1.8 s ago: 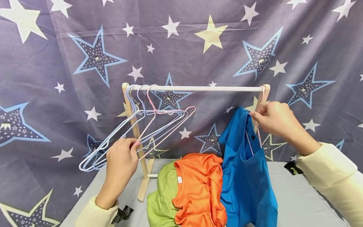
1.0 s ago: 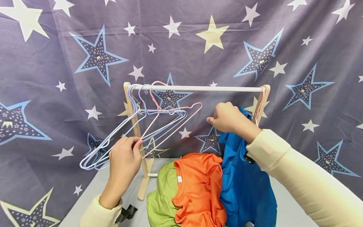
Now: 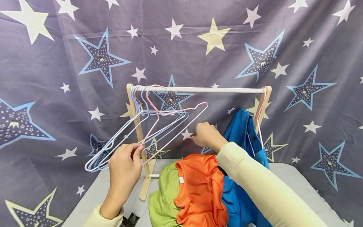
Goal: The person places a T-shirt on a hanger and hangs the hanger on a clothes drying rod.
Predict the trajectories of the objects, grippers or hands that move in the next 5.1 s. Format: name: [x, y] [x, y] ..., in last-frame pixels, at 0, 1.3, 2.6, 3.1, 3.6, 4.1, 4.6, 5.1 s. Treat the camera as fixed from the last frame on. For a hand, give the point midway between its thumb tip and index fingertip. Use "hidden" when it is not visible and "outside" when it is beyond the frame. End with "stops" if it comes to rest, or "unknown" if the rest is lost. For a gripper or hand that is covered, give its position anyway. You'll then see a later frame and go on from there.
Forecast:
pink wire hanger: [164, 125] [170, 147] [165, 151] stops
left hand: [138, 146] [145, 162] [138, 164] stops
right hand: [190, 137] [182, 165] [189, 161] [199, 160] [194, 161] [180, 159] [181, 164] [192, 155]

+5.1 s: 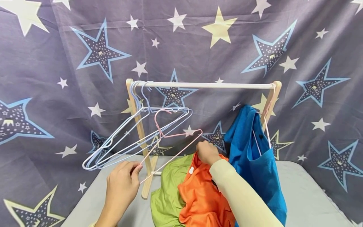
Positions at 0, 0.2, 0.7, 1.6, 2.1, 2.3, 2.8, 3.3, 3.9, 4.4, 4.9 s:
pink wire hanger: [166, 149] [166, 149] [168, 149] [171, 152] [173, 153] [173, 153] [175, 154] [172, 154] [170, 154] [171, 156] [174, 160]
orange T-shirt: [204, 194] [206, 192] [206, 188] [207, 185] [206, 186] stops
left hand: [138, 164] [137, 164] [137, 165] [142, 169] [144, 169] [145, 170] [145, 170] [142, 169] [139, 167] [138, 168] [141, 170]
right hand: [195, 153] [198, 149] [206, 141] [209, 130] [201, 131] [198, 132] [199, 136] [198, 136] [197, 138] [194, 145] [192, 150]

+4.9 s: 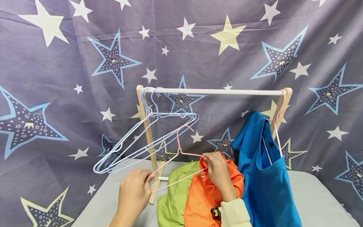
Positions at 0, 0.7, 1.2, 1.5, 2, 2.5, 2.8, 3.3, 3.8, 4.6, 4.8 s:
pink wire hanger: [181, 165] [185, 166] [186, 166] [187, 167] [188, 169] [189, 167] [192, 167] [195, 164] [200, 162] [206, 160] [209, 159]
left hand: [149, 173] [152, 174] [153, 175] [154, 176] [155, 176] [157, 171] [168, 178] [186, 190] [194, 181] [196, 192] [189, 192]
right hand: [199, 155] [199, 154] [194, 155] [192, 155] [187, 156] [188, 155] [191, 154] [194, 152] [199, 150] [206, 147] [210, 146]

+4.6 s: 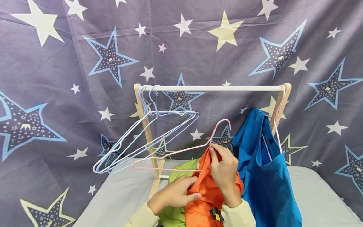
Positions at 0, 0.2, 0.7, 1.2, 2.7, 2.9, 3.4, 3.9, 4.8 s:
pink wire hanger: [206, 158] [209, 157] [214, 157] [213, 158] [214, 160] [214, 160] [213, 160] [210, 158] [216, 157]
orange T-shirt: [212, 191] [211, 191] [202, 192] [194, 192] [191, 193] [191, 193] [191, 190] [195, 187] [191, 186]
left hand: [196, 190] [189, 190] [175, 180] [161, 172] [155, 157] [154, 165] [150, 157] [159, 158] [154, 163]
right hand: [206, 145] [210, 144] [215, 143] [215, 143] [213, 146] [214, 146] [212, 146] [210, 147] [215, 144]

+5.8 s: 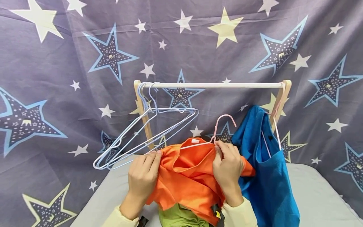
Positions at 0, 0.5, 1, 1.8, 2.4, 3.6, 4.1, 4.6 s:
pink wire hanger: [211, 154] [212, 154] [215, 154] [209, 154] [207, 155] [196, 151] [189, 149] [187, 148]
orange T-shirt: [189, 179] [188, 179] [184, 178] [186, 183] [187, 182] [183, 182] [180, 180] [178, 180]
left hand: [154, 152] [157, 153] [140, 160] [153, 155] [156, 153] [148, 155] [143, 153] [140, 154]

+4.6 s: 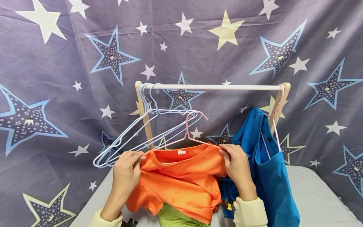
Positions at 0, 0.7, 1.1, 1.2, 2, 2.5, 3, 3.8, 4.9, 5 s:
pink wire hanger: [187, 149] [188, 148] [190, 150] [190, 150] [197, 146] [194, 146] [188, 147] [189, 151] stops
left hand: [140, 154] [142, 155] [143, 155] [144, 155] [138, 155] [144, 154] [147, 153] [145, 156] [152, 161] [151, 161]
right hand: [215, 147] [212, 145] [212, 147] [213, 147] [220, 144] [218, 144] [215, 145] [214, 149] [192, 148] [188, 149]

